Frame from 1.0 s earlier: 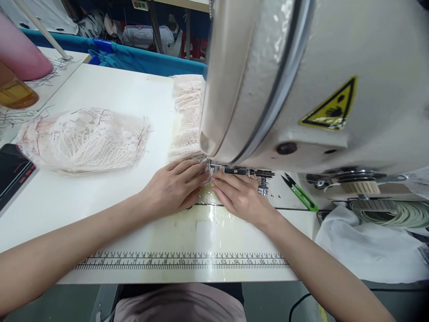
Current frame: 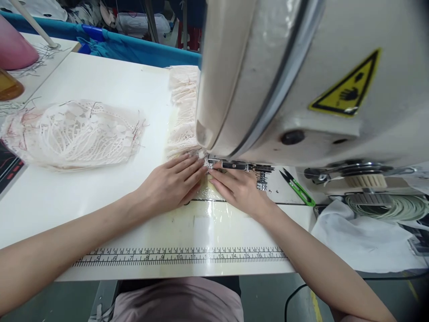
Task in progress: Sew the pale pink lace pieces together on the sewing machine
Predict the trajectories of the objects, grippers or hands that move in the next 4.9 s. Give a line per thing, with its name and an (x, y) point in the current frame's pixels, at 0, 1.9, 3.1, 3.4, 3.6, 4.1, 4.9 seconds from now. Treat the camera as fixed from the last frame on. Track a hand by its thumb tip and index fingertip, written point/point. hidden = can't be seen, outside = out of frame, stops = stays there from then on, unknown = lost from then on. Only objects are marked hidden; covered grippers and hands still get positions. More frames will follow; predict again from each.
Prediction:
pale pink lace piece: (74, 134) (135, 208) (206, 196) (206, 193) (204, 192) (204, 191) (208, 184)
left hand: (201, 183)/(209, 171) (163, 232)/(180, 217) (205, 191)/(212, 174) (205, 188)/(213, 172) (205, 185)/(213, 169) (204, 185)/(213, 170) (199, 228)/(207, 200)

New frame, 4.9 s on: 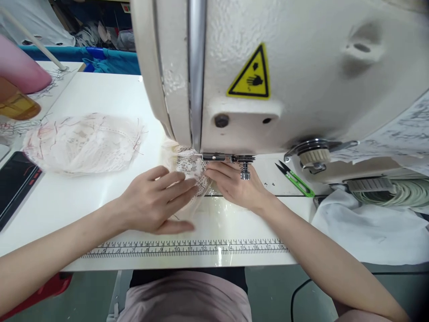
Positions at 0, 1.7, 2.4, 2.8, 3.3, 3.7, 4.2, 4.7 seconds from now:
pale pink lace piece: (192, 176) (193, 176) (191, 174) (190, 171) (188, 169) (190, 168) (191, 167) (193, 165)
left hand: (191, 220)/(198, 194) (189, 177)/(203, 167) (189, 181)/(204, 172) (184, 176)/(198, 170) (186, 177)/(197, 167) (191, 181)/(196, 166) (195, 182)/(200, 167) (194, 177)/(200, 169)

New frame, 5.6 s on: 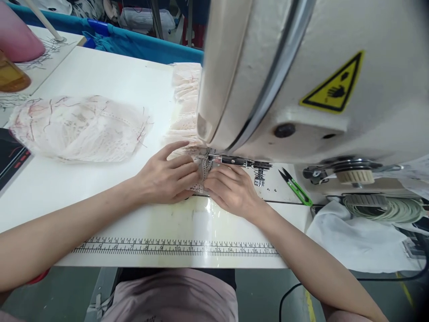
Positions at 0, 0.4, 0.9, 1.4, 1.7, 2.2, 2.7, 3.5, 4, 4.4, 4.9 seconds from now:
pale pink lace piece: (200, 168) (196, 169) (195, 172) (195, 174) (194, 173) (195, 175) (198, 173) (197, 164) (195, 159) (194, 155) (190, 151)
left hand: (197, 183)/(195, 179) (199, 187)/(191, 190) (199, 188)/(204, 178) (193, 183)/(206, 168) (192, 181)/(206, 166) (193, 184)/(206, 165) (191, 181)/(210, 166) (197, 177)/(199, 175) (197, 177)/(202, 170) (198, 179)/(209, 167) (199, 178)/(209, 165)
right hand: (211, 182)/(207, 187) (206, 189)/(206, 193) (207, 192)/(204, 196) (204, 190)/(201, 193) (205, 189)/(202, 192) (213, 186)/(208, 190) (217, 182)/(212, 182) (215, 182)/(207, 181) (211, 185)/(209, 177) (213, 182)/(211, 171) (216, 177)/(213, 165)

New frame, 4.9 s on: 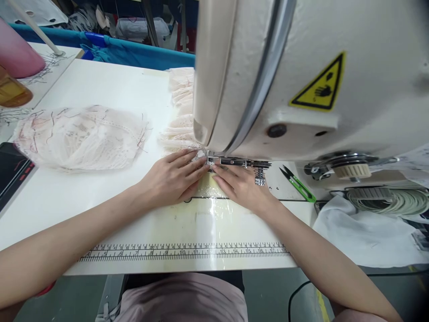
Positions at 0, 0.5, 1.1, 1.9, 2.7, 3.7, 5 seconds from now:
pale pink lace piece: (80, 138) (80, 138) (80, 138) (80, 138) (68, 138) (84, 166) (201, 190)
left hand: (201, 180)/(209, 166) (200, 177)/(206, 167) (199, 176)/(206, 164) (198, 177)/(205, 163) (139, 140)/(140, 137) (97, 137)/(109, 144) (210, 189)/(214, 172)
right hand: (217, 178)/(213, 167) (215, 178)/(213, 166) (214, 180)/(211, 167) (218, 175)/(216, 168) (222, 175)/(219, 169) (227, 169)/(222, 166) (223, 175)/(211, 168)

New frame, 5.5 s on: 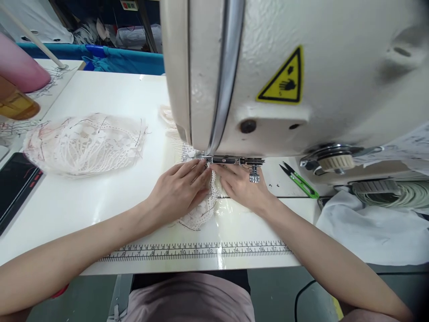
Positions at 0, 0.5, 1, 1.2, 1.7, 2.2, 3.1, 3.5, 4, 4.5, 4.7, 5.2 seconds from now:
pale pink lace piece: (198, 190) (195, 180) (198, 175) (196, 171) (191, 170) (194, 172) (190, 170) (191, 169) (192, 167) (192, 166) (191, 164) (190, 163)
left hand: (208, 188)/(213, 171) (188, 223)/(194, 221) (206, 194)/(200, 196) (211, 204)/(199, 197) (199, 191)/(193, 200) (200, 194)/(207, 187) (193, 186)/(200, 183) (193, 183)/(199, 180) (193, 185)/(206, 171) (200, 190)/(209, 172) (201, 189)/(208, 172) (198, 187)/(208, 178)
right hand: (222, 173)/(211, 167) (224, 189)/(215, 195) (216, 197)/(214, 192) (216, 193)/(214, 191) (217, 190)/(210, 190) (215, 189)/(212, 190) (209, 191)/(202, 192) (209, 186)/(202, 187) (215, 181)/(206, 184) (218, 178)/(209, 176) (217, 175)/(212, 175) (216, 174)/(210, 172)

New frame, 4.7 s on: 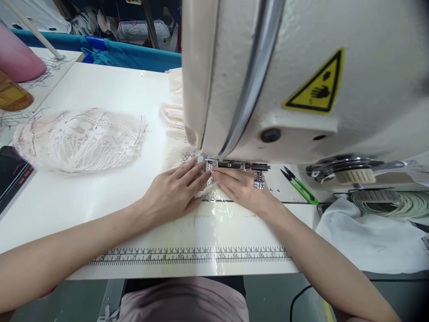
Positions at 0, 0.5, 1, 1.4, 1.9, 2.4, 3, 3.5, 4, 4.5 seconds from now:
pale pink lace piece: (193, 166) (193, 165) (193, 163) (191, 161) stops
left hand: (201, 191)/(209, 174) (199, 190)/(209, 180) (192, 184)/(203, 175) (194, 187)/(204, 174) (197, 187)/(205, 172) (201, 187)/(207, 171) (199, 188)/(209, 176) (195, 183)/(203, 173) stops
right hand: (219, 178)/(213, 177) (217, 177)/(211, 174) (214, 180)/(205, 180) (212, 182)/(208, 187) (216, 183)/(207, 185) (220, 180)/(209, 180) (222, 179)/(211, 177) (214, 182)/(205, 177) (218, 178)/(207, 181) (217, 180)/(206, 182)

